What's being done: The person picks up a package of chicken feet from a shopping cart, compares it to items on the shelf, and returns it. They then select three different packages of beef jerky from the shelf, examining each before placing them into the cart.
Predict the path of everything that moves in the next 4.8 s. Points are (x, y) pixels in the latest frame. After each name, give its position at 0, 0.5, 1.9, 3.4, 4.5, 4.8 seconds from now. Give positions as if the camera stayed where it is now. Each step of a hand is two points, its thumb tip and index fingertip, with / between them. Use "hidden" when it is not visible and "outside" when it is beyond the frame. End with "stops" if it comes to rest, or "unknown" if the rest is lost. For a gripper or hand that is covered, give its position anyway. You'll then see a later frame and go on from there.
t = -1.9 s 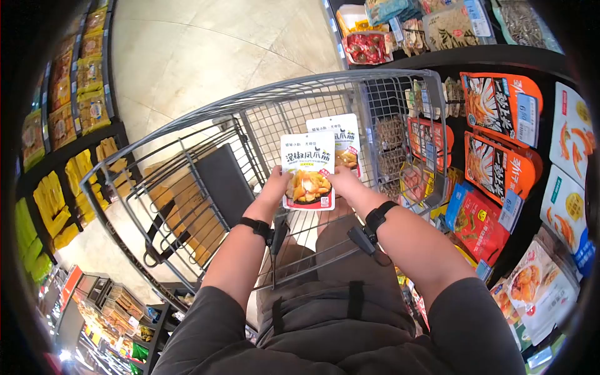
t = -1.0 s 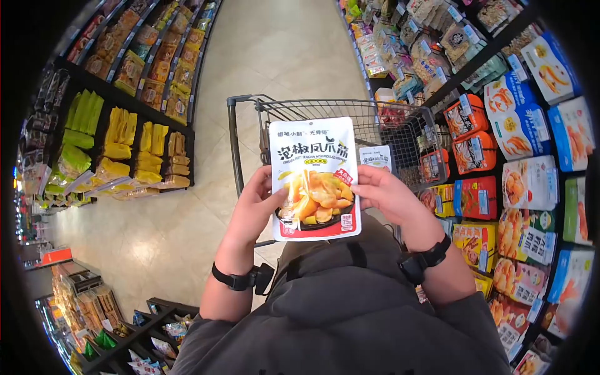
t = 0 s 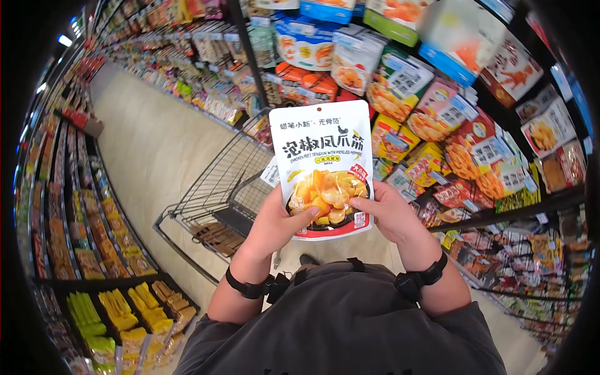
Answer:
white chicken feet pouch: (323, 171) (463, 193) (529, 226) (562, 159) (550, 133) (548, 130)
left hand: (318, 209)/(314, 180) (450, 236)/(448, 199) (520, 250)/(520, 232) (548, 142)/(548, 139) (535, 130)/(534, 115) (534, 120)/(535, 113)
right hand: (352, 200)/(344, 186) (464, 232)/(460, 217) (523, 257)/(521, 250) (552, 179)/(551, 173) (548, 159)/(550, 155) (548, 166)/(556, 162)

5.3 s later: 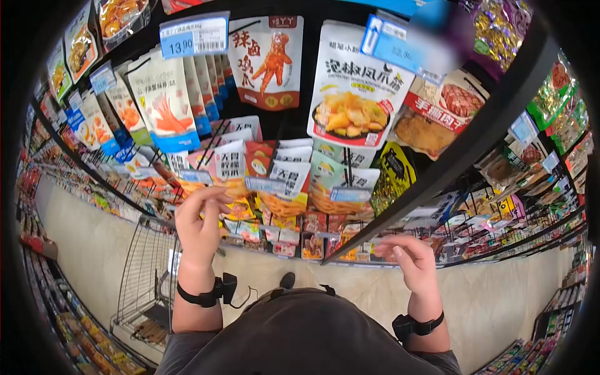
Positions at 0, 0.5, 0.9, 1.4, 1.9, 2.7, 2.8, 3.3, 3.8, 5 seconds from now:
white chicken feet pouch: (174, 262) (174, 262) (174, 262) (174, 262) (174, 262) (174, 262) (174, 262) (175, 265) (175, 267) (102, 329)
left hand: (214, 197)/(224, 191) (192, 326)/(199, 319) (146, 362)/(148, 354) outside outside (110, 314)/(111, 311) (122, 302)/(124, 298) (174, 277)/(176, 277) (173, 277)/(177, 277) (107, 340)/(107, 335)
right hand: (395, 248)/(385, 240) (403, 286)/(394, 287) (360, 296)/(353, 300) (182, 321)/(183, 324) (122, 329)/(124, 331) (126, 255)/(128, 258) (138, 251)/(140, 254) (179, 256)/(185, 252) (180, 265)/(186, 260) (107, 327)/(108, 326)

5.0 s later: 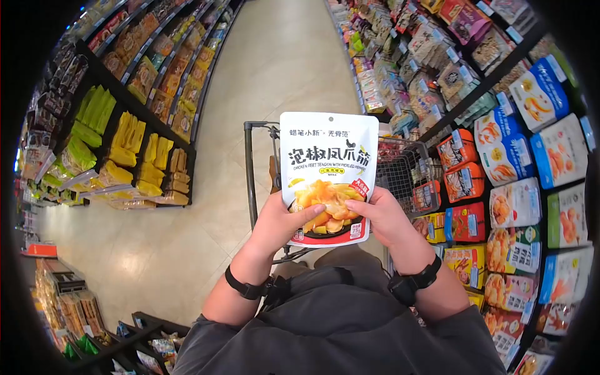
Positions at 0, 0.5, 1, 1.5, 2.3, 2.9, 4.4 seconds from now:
white chicken feet pouch: (328, 179) (396, 250) (459, 328) outside outside hidden hidden
left hand: (323, 210)/(322, 195) (372, 281)/(380, 263) (438, 346)/(446, 334) outside outside outside unknown
right hand: (349, 203)/(342, 192) (394, 288)/(393, 271) (440, 354)/(442, 343) outside outside outside outside

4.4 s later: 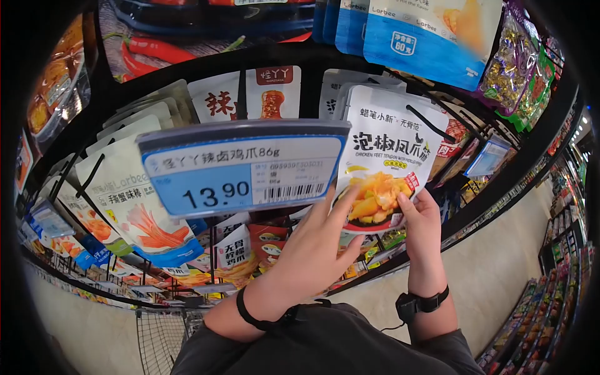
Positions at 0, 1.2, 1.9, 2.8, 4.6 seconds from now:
gray wire shopping cart: (167, 337) (167, 337) (167, 337) outside outside
left hand: (357, 237)/(353, 183) (243, 364)/(235, 357) outside outside outside
right hand: (400, 195)/(398, 182) (421, 320)/(415, 316) (429, 361)/(422, 360) outside outside

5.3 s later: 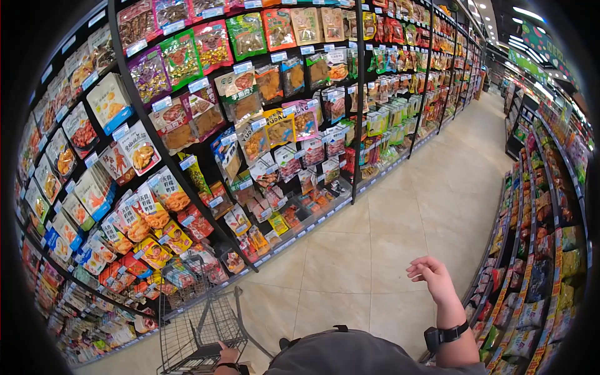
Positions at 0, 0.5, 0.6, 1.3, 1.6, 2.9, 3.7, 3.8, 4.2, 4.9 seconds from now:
gray wire shopping cart: (199, 323) (205, 323) (207, 321) (198, 309) (205, 295) (163, 259) stops
left hand: (238, 349)/(216, 342) (236, 353)/(217, 342) (237, 352)/(217, 342) (220, 344)/(220, 346) (220, 324)/(223, 329) (194, 279)/(187, 275) (173, 133)/(165, 137) (169, 134)/(160, 140) (169, 138)/(164, 142) (171, 134)/(171, 135)
right hand: (419, 266)/(413, 265) (443, 284)/(437, 283) (443, 283)/(437, 283) (393, 250)/(386, 250) (360, 228)/(354, 229) (235, 168)/(232, 170) (192, 131)/(191, 126) (193, 130)/(193, 124) (193, 128)/(192, 124) (189, 126)/(188, 129)

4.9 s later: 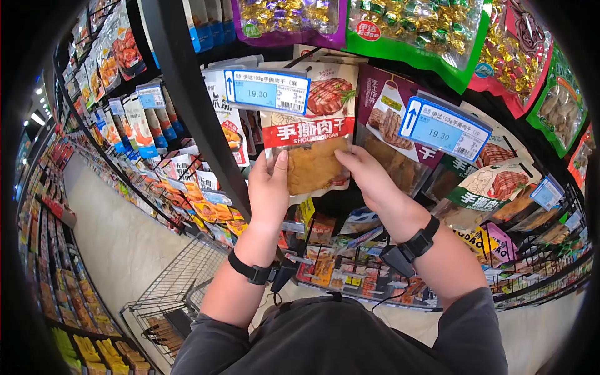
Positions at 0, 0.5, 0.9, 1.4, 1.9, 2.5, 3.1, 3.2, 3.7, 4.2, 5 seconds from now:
red and cream jerky package: (309, 131) (312, 154) (303, 166) (292, 185) (269, 208) (182, 275) (121, 321) (119, 325) (128, 323) (171, 305) (206, 308)
left hand: (283, 152)/(287, 148) (298, 182)/(283, 152) (282, 195)/(269, 157) (274, 234)/(255, 192) (250, 263)/(231, 210) (168, 306)/(166, 274) (127, 343)/(123, 328) (126, 347)/(122, 334) (131, 341)/(130, 335) (175, 321)/(178, 321) (209, 323)/(210, 327)
right hand: (339, 154)/(338, 148) (353, 171)/(351, 163) (346, 192)/(336, 176) (332, 227)/(327, 201) (315, 258)/(315, 228) (226, 320)/(226, 298) (144, 335)/(141, 323) (140, 337)/(137, 326) (143, 316)/(143, 316) (182, 299)/(184, 299) (220, 306)/(224, 306)

